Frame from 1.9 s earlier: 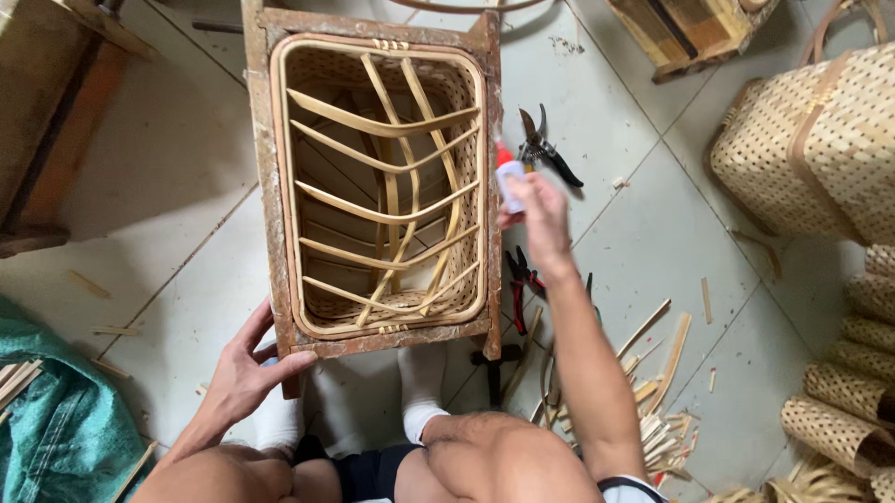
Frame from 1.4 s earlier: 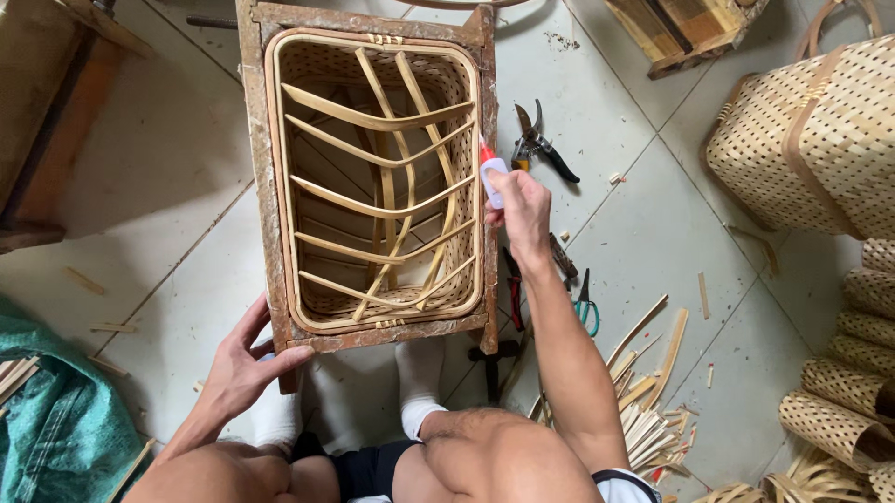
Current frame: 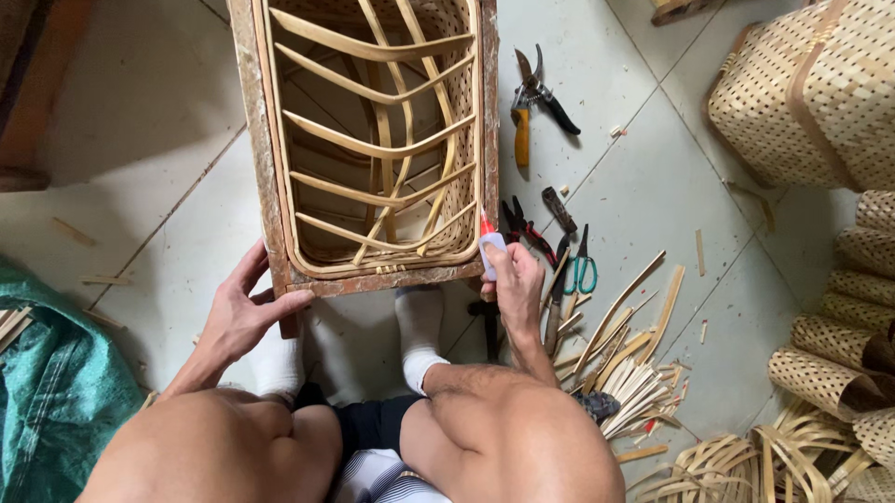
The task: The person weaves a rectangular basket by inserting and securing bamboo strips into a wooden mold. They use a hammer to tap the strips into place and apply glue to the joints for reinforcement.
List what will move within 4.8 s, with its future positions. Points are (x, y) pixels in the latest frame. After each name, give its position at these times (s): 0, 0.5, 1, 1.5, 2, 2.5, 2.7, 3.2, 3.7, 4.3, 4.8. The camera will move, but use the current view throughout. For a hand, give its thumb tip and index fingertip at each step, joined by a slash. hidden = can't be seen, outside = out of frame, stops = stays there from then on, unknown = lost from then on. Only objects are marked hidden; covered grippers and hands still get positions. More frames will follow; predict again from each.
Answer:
small white glue bottle with red cap: (492, 250) (517, 280) (513, 259) (501, 262) (496, 265) (482, 268) (477, 270) (451, 273) (425, 270) (400, 273) (372, 281)
left hand: (306, 297)/(278, 230) (311, 285)/(289, 230) (314, 284)/(287, 228) (315, 282)/(290, 227) (316, 283)/(289, 226) (316, 282)/(289, 226) (316, 284)/(289, 226) (314, 289)/(287, 229) (309, 288)/(285, 231) (309, 293)/(287, 238) (307, 297)/(286, 244)
right hand: (492, 246)/(491, 264) (516, 296)/(527, 265) (527, 269)/(519, 242) (515, 274)/(506, 247) (511, 274)/(502, 250) (500, 278)/(487, 254) (493, 283)/(482, 255) (468, 283)/(456, 258) (444, 281)/(429, 256) (417, 284)/(400, 259) (388, 294)/(371, 268)

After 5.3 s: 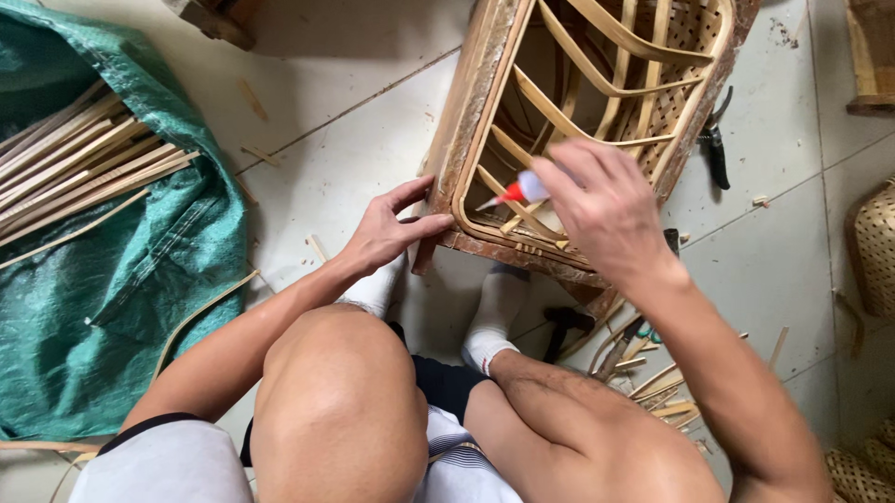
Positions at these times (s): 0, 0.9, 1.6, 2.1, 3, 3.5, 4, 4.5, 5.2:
small white glue bottle with red cap: (530, 186) (495, 134) (520, 70) outside outside outside outside outside (779, 30)
left hand: (443, 220)/(434, 178) (446, 221)/(436, 179) (448, 220)/(437, 177) (447, 219)/(436, 174) (447, 218)/(437, 170) (445, 217)/(436, 167) (444, 214)/(433, 165) (442, 213)/(431, 164) (298, 235)/(301, 240)
right hand: (550, 188)/(541, 165) (508, 117)/(497, 105) (535, 53)/(528, 45) outside outside outside outside outside (764, 52)/(799, 20)

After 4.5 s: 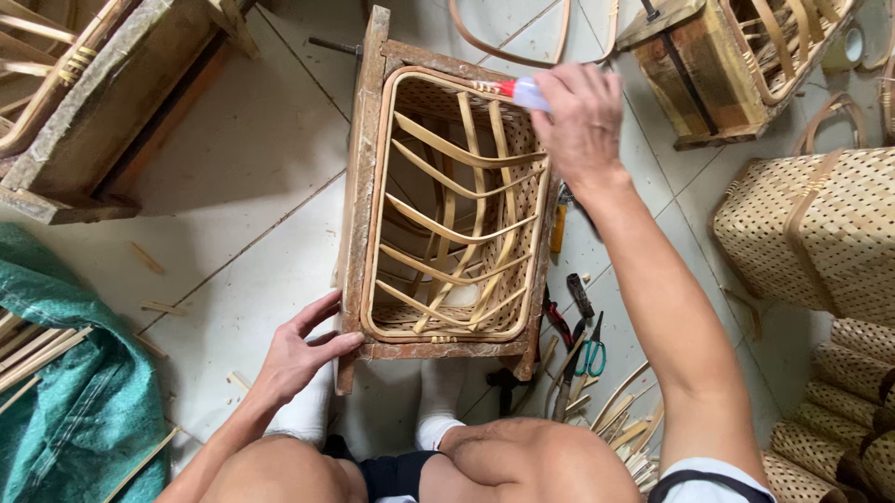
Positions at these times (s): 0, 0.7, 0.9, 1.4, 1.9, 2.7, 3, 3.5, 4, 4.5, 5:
small white glue bottle with red cap: (527, 92) (582, 122) (582, 125) (571, 203) (571, 244) (553, 297) (557, 338) (541, 359) (548, 391) (547, 367) (541, 363)
left hand: (357, 339)/(340, 292) (231, 389)/(237, 390) (291, 414)/(282, 426) (306, 397)/(294, 404) (303, 400)/(289, 408) (268, 458)/(250, 466) (283, 480)/(265, 486) outside outside outside outside
right hand: (531, 103)/(535, 86) (579, 138)/(592, 114) (579, 143)/(590, 124) (576, 200)/(566, 213) (579, 237)/(566, 243) (555, 295)/(549, 303) (558, 337)/(549, 335) (542, 358)/(538, 364) (539, 401)/(557, 378) (556, 378)/(556, 357) (553, 373)/(552, 353)

